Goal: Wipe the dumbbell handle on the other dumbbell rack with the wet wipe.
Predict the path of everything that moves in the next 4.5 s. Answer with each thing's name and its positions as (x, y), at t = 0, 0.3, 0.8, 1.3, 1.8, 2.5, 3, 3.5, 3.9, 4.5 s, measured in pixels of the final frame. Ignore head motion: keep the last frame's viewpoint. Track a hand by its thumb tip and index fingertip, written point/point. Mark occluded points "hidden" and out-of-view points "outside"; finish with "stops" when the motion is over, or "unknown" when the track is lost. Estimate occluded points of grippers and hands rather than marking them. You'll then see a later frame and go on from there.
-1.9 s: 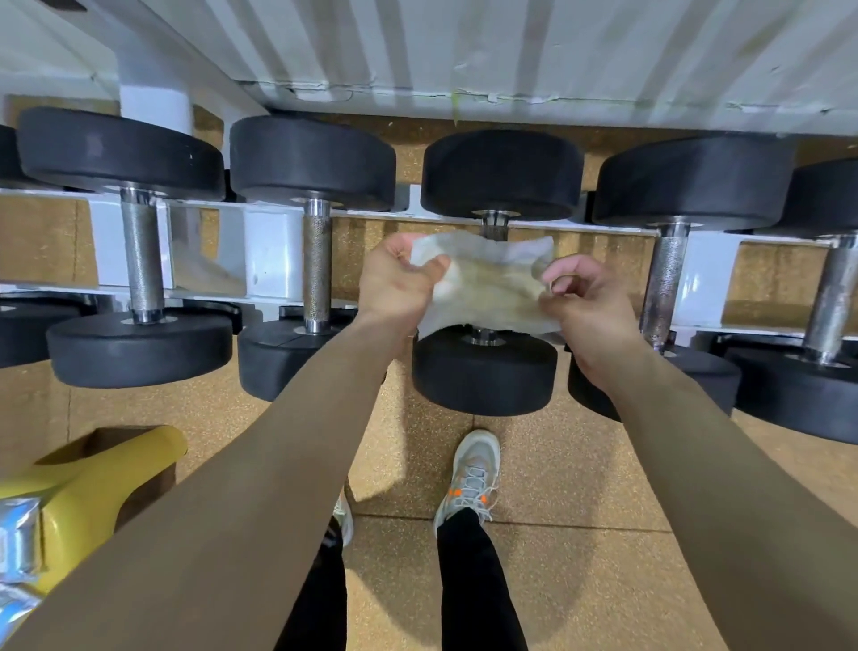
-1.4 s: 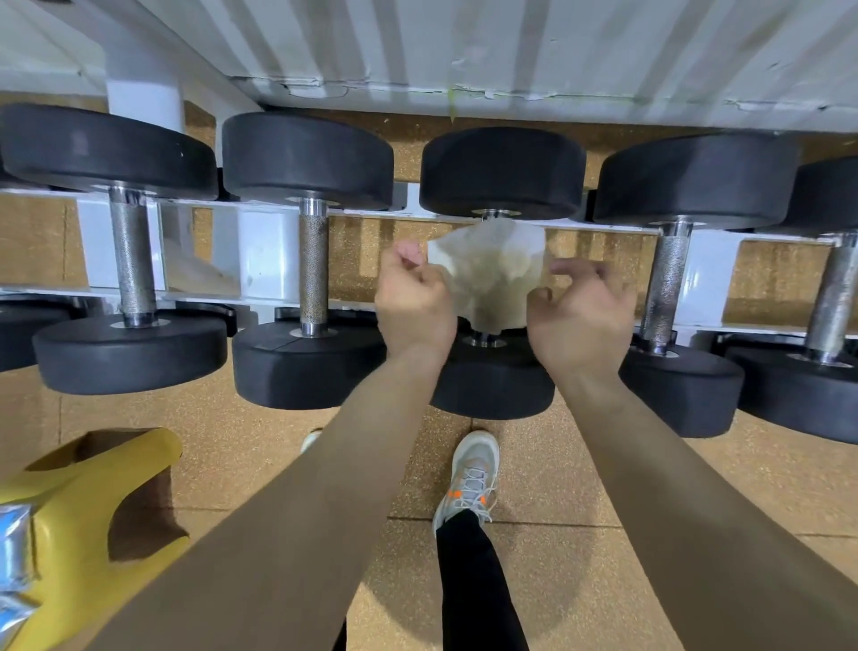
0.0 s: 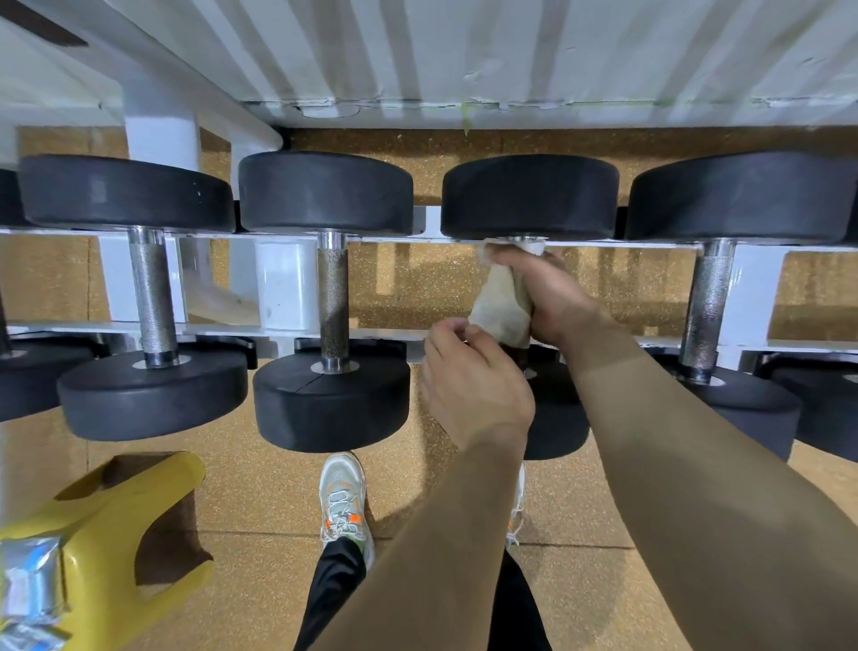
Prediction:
stained white wet wipe: (504, 298) (507, 319) (510, 313) (508, 326) (531, 328) (520, 283) (535, 292) (540, 296) (530, 322) (527, 332)
left hand: (465, 326)/(468, 323) (464, 325)/(467, 324) (466, 327)/(472, 326) (489, 318)/(472, 318) (508, 282)/(511, 274) (521, 283)/(495, 278) (561, 243)/(539, 254) (570, 253)/(543, 257) (565, 322)/(550, 319) (560, 325)/(544, 334)
right hand: (482, 250)/(488, 263) (477, 318)/(478, 320) (475, 271)/(490, 282) (501, 274)/(512, 286) (540, 335)/(535, 323) (591, 309)/(591, 294) (580, 333)/(569, 324) (581, 333)/(564, 329) stops

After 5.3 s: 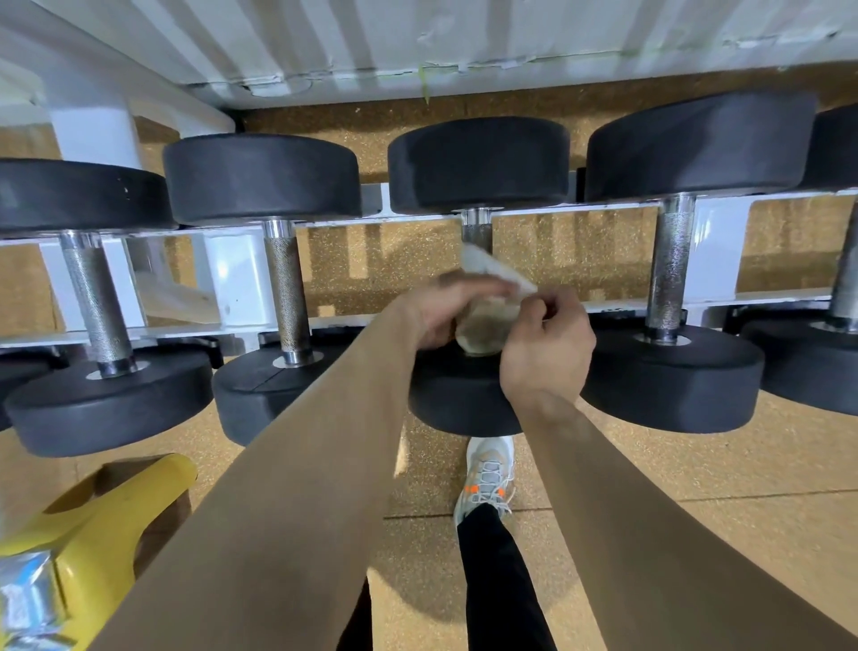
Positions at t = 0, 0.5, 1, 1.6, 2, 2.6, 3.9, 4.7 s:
stained white wet wipe: (488, 306) (500, 271) (501, 284) (448, 307) (514, 330) (696, 302) (722, 290) (676, 264)
left hand: (520, 288)/(511, 300) (524, 219)/(498, 227) (511, 242)/(494, 251) (455, 322)/(455, 324) (525, 340)/(525, 318) (654, 325)/(637, 284) (632, 300)/(665, 256) (633, 285)/(611, 235)
right hand: (542, 303)/(526, 304) (542, 304)/(525, 309) (543, 304)/(526, 307) (536, 303)/(519, 298) (565, 321)/(543, 343) (783, 270)/(780, 310) (792, 304)/(774, 228) (781, 234)/(771, 201)

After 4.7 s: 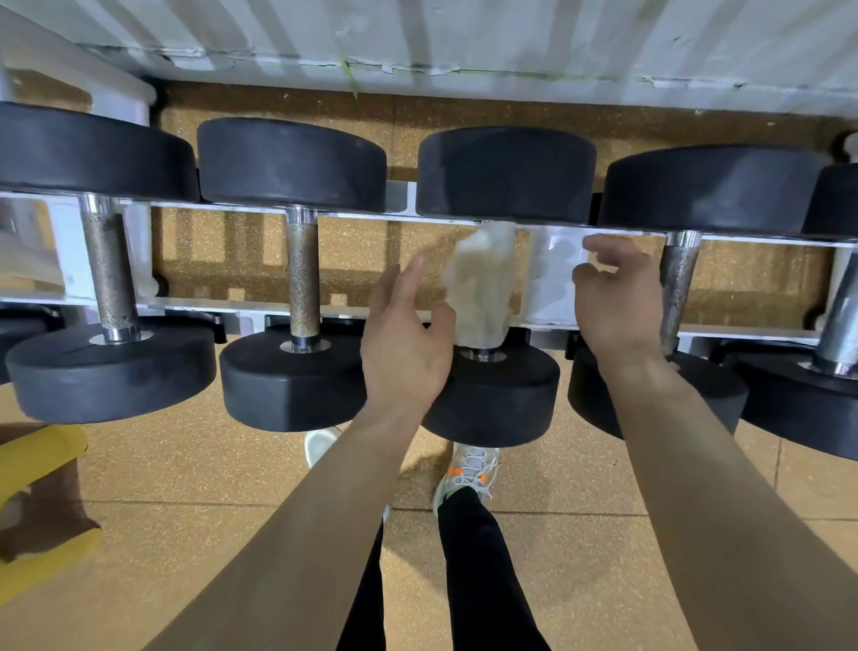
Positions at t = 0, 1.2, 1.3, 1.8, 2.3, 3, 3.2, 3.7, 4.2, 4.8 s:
stained white wet wipe: (481, 285) (473, 288) (471, 281) (488, 299) (477, 287) (469, 293) (468, 288) (495, 302) (490, 273) (506, 282)
left hand: (438, 300)/(426, 250) (422, 281)/(430, 288) (423, 282)/(429, 288) (428, 280)/(432, 288) (427, 278)/(432, 290) (430, 275)/(436, 291) (431, 276)/(442, 289) (463, 248)/(462, 254) (473, 249)/(446, 245) (550, 272)/(521, 288)
right hand: (582, 267)/(583, 235) (464, 243)/(475, 259) (465, 229)/(478, 243) (452, 301)/(475, 316) (448, 241)/(460, 256) (463, 252)/(485, 267) (461, 227)/(483, 258) (525, 301)/(515, 292) (571, 272)/(589, 254) (554, 332)/(545, 318)

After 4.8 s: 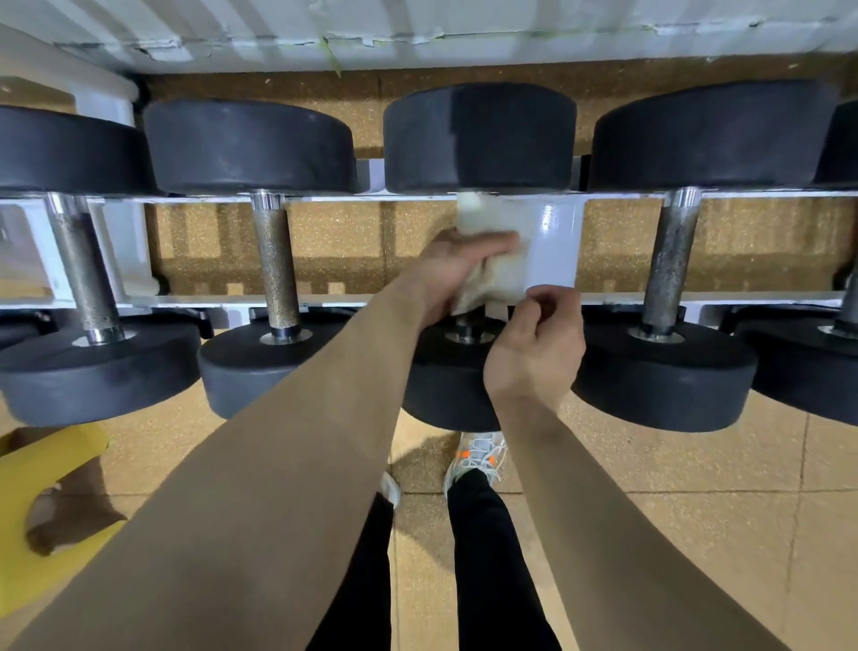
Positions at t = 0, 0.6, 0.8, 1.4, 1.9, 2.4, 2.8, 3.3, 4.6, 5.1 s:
stained white wet wipe: (488, 258) (495, 249) (482, 287) (490, 287) (475, 311) (430, 291) (439, 310) (460, 284) (452, 282) (463, 288)
left hand: (532, 243)/(507, 263) (525, 210)/(505, 217) (522, 280)/(503, 279) (511, 223)/(490, 240) (524, 303)/(492, 312) (433, 283)/(433, 287) (408, 276)/(435, 292) (451, 261)/(448, 273) (385, 274)/(386, 260) (387, 271)/(394, 266)
right hand: (538, 307)/(530, 293) (538, 306)/(524, 299) (536, 303)/(519, 300) (540, 306)/(519, 304) (540, 308)/(520, 313) (529, 300)/(528, 280) (498, 256)/(472, 294) (492, 256)/(496, 258) (424, 257)/(438, 262) (423, 269)/(430, 273)

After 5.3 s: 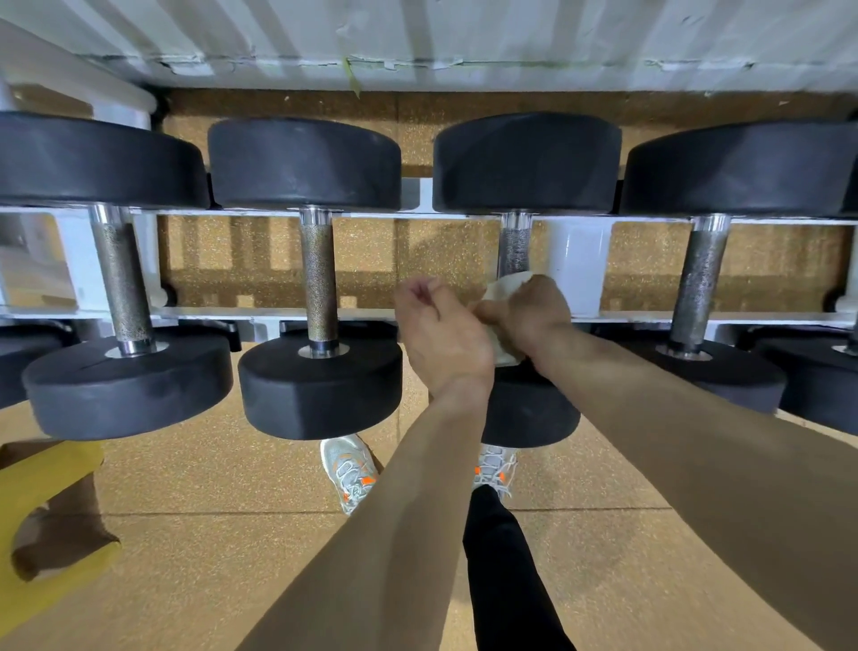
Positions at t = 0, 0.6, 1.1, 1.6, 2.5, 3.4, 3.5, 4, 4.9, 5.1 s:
stained white wet wipe: (504, 314) (506, 315) (507, 314) (491, 282) (666, 356) (740, 321) (755, 303) (740, 268) (729, 264) (724, 270)
left hand: (429, 284)/(437, 283) (429, 283)/(437, 284) (429, 280)/(435, 284) (431, 275)/(445, 288) (664, 340)/(639, 331) (677, 311)/(681, 298) (685, 302)/(683, 294) (679, 279)/(674, 269) (760, 233)/(738, 247) (759, 250)/(750, 265)
right hand: (465, 307)/(497, 309) (462, 314)/(476, 309) (475, 304)/(470, 296) (475, 234)/(489, 244) (671, 406)/(632, 356) (829, 306)/(809, 294) (855, 275)/(813, 281) (800, 243)/(774, 245) (788, 333)/(763, 317) (795, 334)/(760, 322)

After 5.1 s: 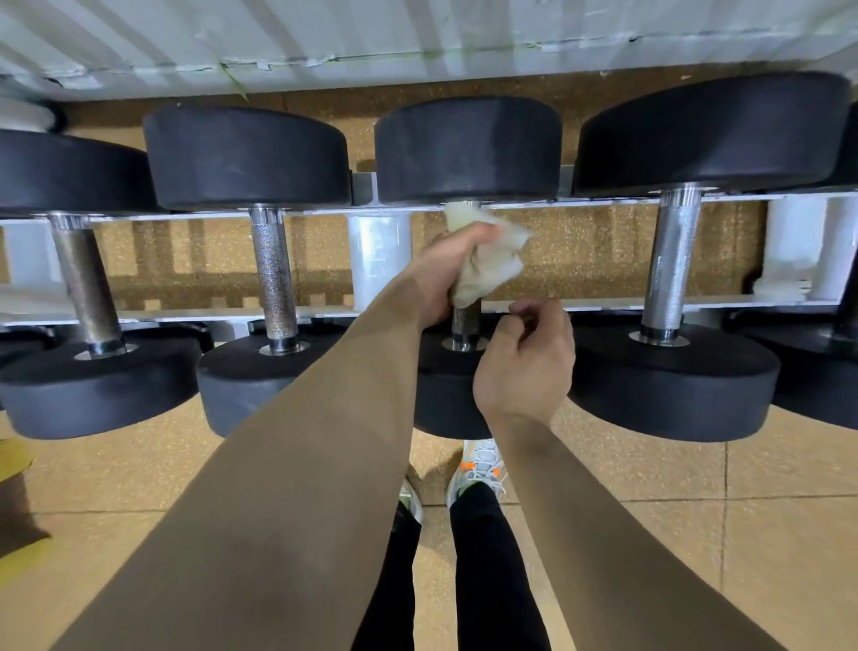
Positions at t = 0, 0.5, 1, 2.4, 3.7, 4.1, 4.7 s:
stained white wet wipe: (488, 256) (475, 238) (480, 302) (485, 257) (477, 306) (435, 304) (467, 312)
left hand: (512, 234)/(516, 249) (492, 227)/(479, 235) (509, 304)/(498, 301) (518, 226)/(503, 239) (507, 290)/(485, 299) (424, 295)/(442, 275) (425, 297)/(418, 274)
right hand: (522, 320)/(511, 309) (520, 321)/(511, 317) (521, 319)/(508, 318) (524, 320)/(505, 320) (522, 318)/(505, 326) (520, 318)/(506, 311) (499, 276)/(490, 272)

